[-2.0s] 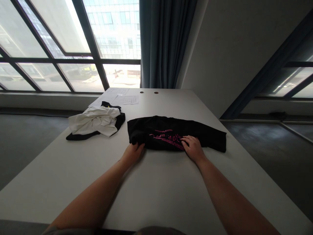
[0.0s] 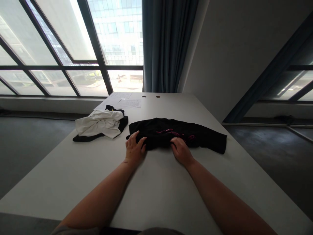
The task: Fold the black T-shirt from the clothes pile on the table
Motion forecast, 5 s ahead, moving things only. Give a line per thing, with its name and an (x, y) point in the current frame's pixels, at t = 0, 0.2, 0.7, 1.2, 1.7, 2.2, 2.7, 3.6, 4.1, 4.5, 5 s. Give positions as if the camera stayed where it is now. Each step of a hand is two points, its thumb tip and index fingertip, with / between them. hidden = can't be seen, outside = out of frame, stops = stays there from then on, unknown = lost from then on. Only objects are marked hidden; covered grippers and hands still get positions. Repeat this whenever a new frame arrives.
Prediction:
black T-shirt with pink lettering: (172, 133) (172, 134) (171, 137) (172, 137) (173, 137) (176, 146) (173, 159) (171, 155) (172, 141) (172, 139) (171, 138)
left hand: (144, 144)/(145, 138) (145, 145)/(147, 145) (149, 155)/(153, 149) (142, 148)/(145, 145) (136, 142)/(137, 141) (132, 144)/(135, 145) (145, 149)/(144, 158) (143, 139)/(142, 131) (145, 125)/(145, 121) (144, 122)/(144, 118) (137, 147)/(138, 140)
right hand: (171, 144)/(169, 143) (174, 144)/(172, 143) (173, 150)/(173, 149) (200, 144)/(193, 137) (202, 141)/(199, 136) (206, 152)/(197, 153) (201, 141)/(201, 138) (199, 137)/(198, 134) unknown

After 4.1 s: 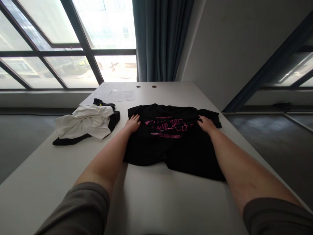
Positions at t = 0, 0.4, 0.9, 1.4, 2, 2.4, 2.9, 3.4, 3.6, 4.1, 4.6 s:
black T-shirt with pink lettering: (170, 137) (170, 135) (170, 135) (173, 149) (172, 159) stops
left hand: (140, 122)/(140, 116) (138, 119)/(138, 114) (130, 149)/(131, 140) (125, 189)/(126, 187) (116, 212)/(115, 209) (164, 137)/(162, 134) (167, 141)/(167, 132) (165, 137)/(163, 129) unknown

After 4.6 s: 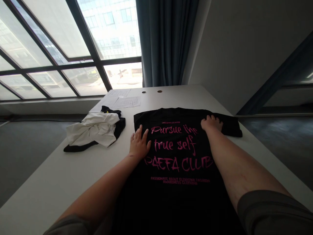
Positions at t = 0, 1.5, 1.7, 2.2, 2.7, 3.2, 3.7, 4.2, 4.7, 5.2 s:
black T-shirt with pink lettering: (178, 168) (178, 167) (177, 166) (177, 165) (177, 163) (177, 161) (174, 163) (177, 162) (179, 162) (178, 166)
left hand: (150, 141)/(146, 130) (150, 122)/(148, 118) (152, 119)/(147, 114) (149, 114)/(144, 111) (162, 113)/(160, 109) (164, 112)/(162, 108) stops
right hand: (205, 119)/(207, 117) (204, 118)/(207, 116) (204, 118)/(207, 115) (204, 116)/(208, 113) (205, 116)/(208, 113) (198, 114)/(199, 110) (167, 112)/(168, 108) (184, 111)/(183, 109) (224, 119)/(226, 117) (233, 120)/(234, 119)

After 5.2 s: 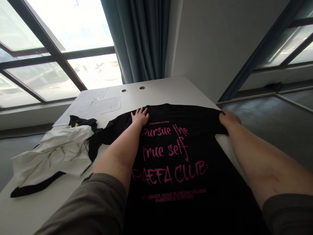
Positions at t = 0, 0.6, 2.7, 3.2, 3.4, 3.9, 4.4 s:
black T-shirt with pink lettering: (172, 172) (172, 173) (171, 185) (172, 180) (172, 178) (171, 176) (172, 174)
left hand: (149, 113)/(147, 108) (149, 113)/(147, 108) (150, 195)/(151, 177) stops
right hand: (221, 113)/(221, 111) (225, 109)/(225, 107) unknown

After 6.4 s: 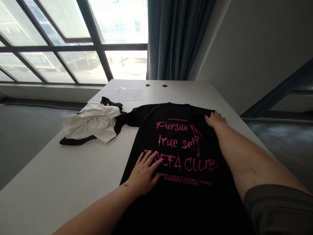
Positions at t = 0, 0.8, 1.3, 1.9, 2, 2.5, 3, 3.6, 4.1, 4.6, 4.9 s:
left hand: (159, 174)/(164, 160) (159, 174)/(164, 160) (159, 174)/(164, 160) (159, 175)/(164, 160) (159, 175)/(164, 160) (160, 176)/(164, 160) (160, 174)/(164, 160) (158, 174)/(160, 160) (143, 196)/(150, 180) (132, 222)/(142, 202) (113, 227)/(122, 220)
right hand: (206, 114)/(213, 112) (201, 113)/(210, 110) (195, 113)/(204, 111) (174, 111)/(180, 106) (165, 113)/(168, 106) (158, 108)/(163, 104) (199, 120)/(206, 115) (209, 161)/(211, 149) (211, 167)/(211, 155) (213, 209)/(210, 188) outside/(276, 224)

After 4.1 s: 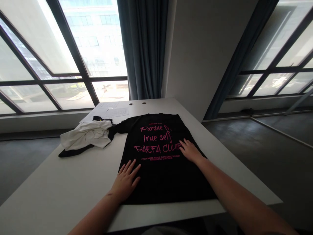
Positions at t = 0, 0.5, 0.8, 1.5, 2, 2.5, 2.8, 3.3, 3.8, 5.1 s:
left hand: (137, 177)/(141, 165) (131, 196)/(137, 178) (118, 200)/(123, 195) (129, 196)/(129, 199) (161, 142)/(161, 135) (148, 128)/(143, 123) (151, 123)/(147, 120) (149, 121)/(144, 118) (118, 132)/(113, 128) unknown
right hand: (180, 148)/(180, 141) (183, 171)/(181, 160) (214, 172)/(215, 167) (219, 167)/(221, 160) (167, 140)/(164, 138) stops

